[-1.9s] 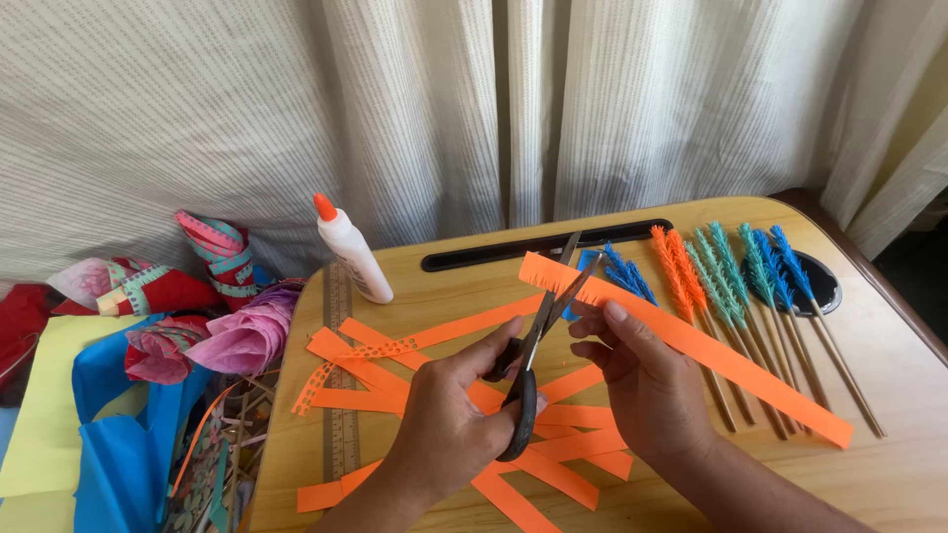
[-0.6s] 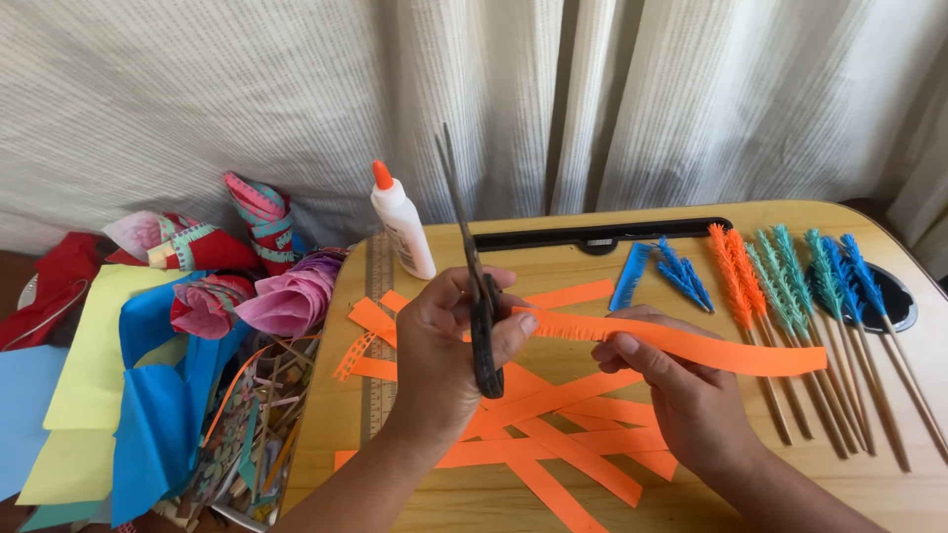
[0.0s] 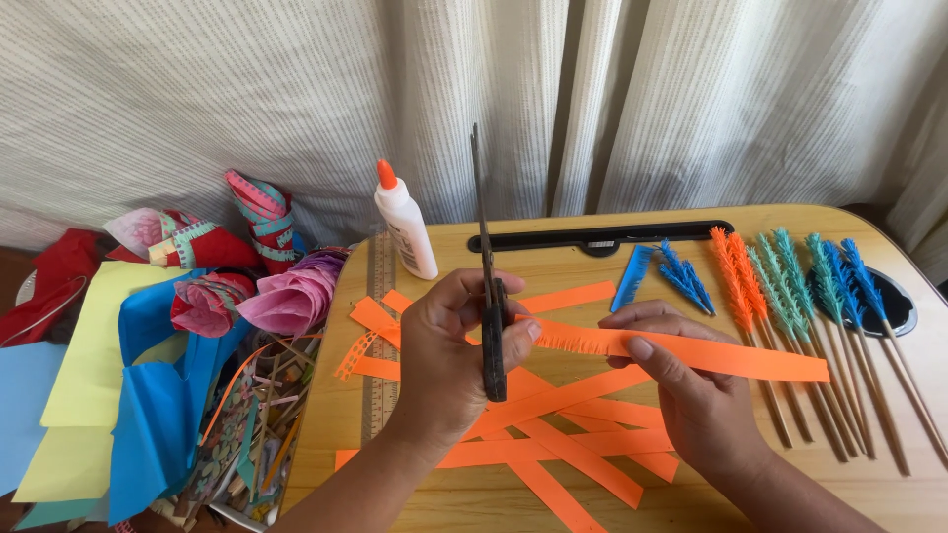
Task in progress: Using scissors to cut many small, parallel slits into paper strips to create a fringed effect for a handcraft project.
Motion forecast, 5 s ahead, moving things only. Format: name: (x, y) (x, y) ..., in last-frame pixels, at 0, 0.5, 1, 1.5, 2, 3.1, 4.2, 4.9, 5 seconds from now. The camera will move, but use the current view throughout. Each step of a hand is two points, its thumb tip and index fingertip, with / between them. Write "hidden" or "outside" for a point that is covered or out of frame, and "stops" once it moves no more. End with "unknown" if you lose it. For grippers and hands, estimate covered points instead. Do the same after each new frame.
black-handled scissors: (489, 278) (516, 304) (611, 355) (618, 346) (610, 346) (612, 349) (602, 341) (597, 335) (597, 335)
fringed orange paper strip: (671, 349) (717, 316) (753, 311) (723, 325) (709, 328) (714, 327) (688, 318) stops
left hand: (536, 326)/(521, 293) (565, 341)/(536, 290) (598, 415)/(601, 360) (605, 411)/(616, 362) (600, 407)/(612, 355) (602, 407)/(609, 371) (588, 396)/(609, 334) (590, 391)/(599, 340) (589, 391)/(583, 323)
right hand: (636, 344)/(616, 345) (675, 303)/(661, 301) (705, 285)/(697, 288) (676, 309)/(656, 302) (656, 315)/(646, 311) (660, 315)/(643, 311) (646, 308)/(632, 308) (637, 308)/(623, 304) (636, 306)/(625, 303)

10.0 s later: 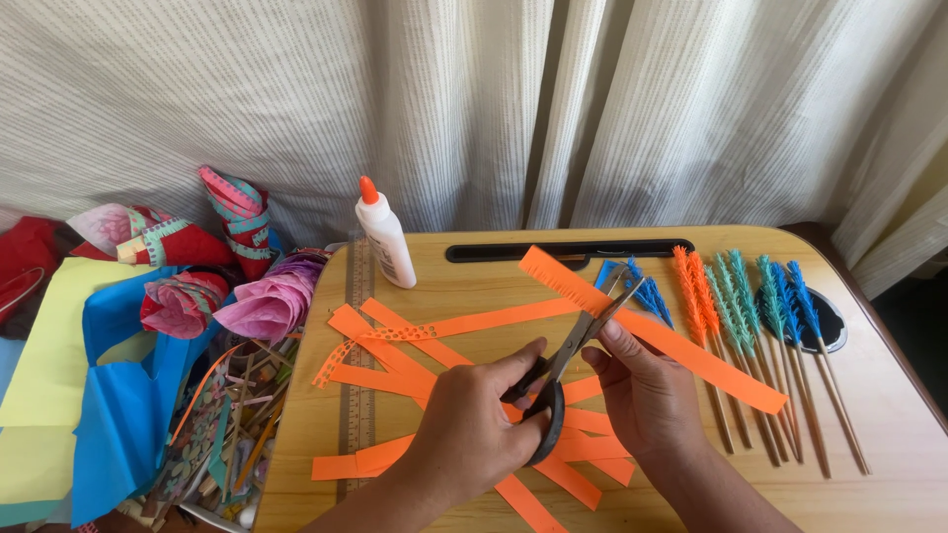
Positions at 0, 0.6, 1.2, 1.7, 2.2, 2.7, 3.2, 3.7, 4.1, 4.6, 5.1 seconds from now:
left hand: (544, 410)/(544, 341) (553, 410)/(563, 372) (552, 408)/(558, 355) (544, 405)/(547, 344) (546, 408)/(544, 342) (551, 414)/(552, 351) (553, 410)/(565, 370) (548, 408)/(550, 347) (548, 406)/(548, 346) (544, 402)/(543, 342) (551, 407)/(552, 348)
right hand: (606, 324)/(607, 321) (605, 326)/(604, 321) (607, 327)/(621, 333) (607, 325)/(613, 320) (605, 326)/(608, 319) (606, 326)/(607, 321) (605, 326)/(604, 322) (605, 326)/(606, 319) (607, 327)/(608, 315) (621, 326)/(636, 307) (623, 322)/(641, 313)

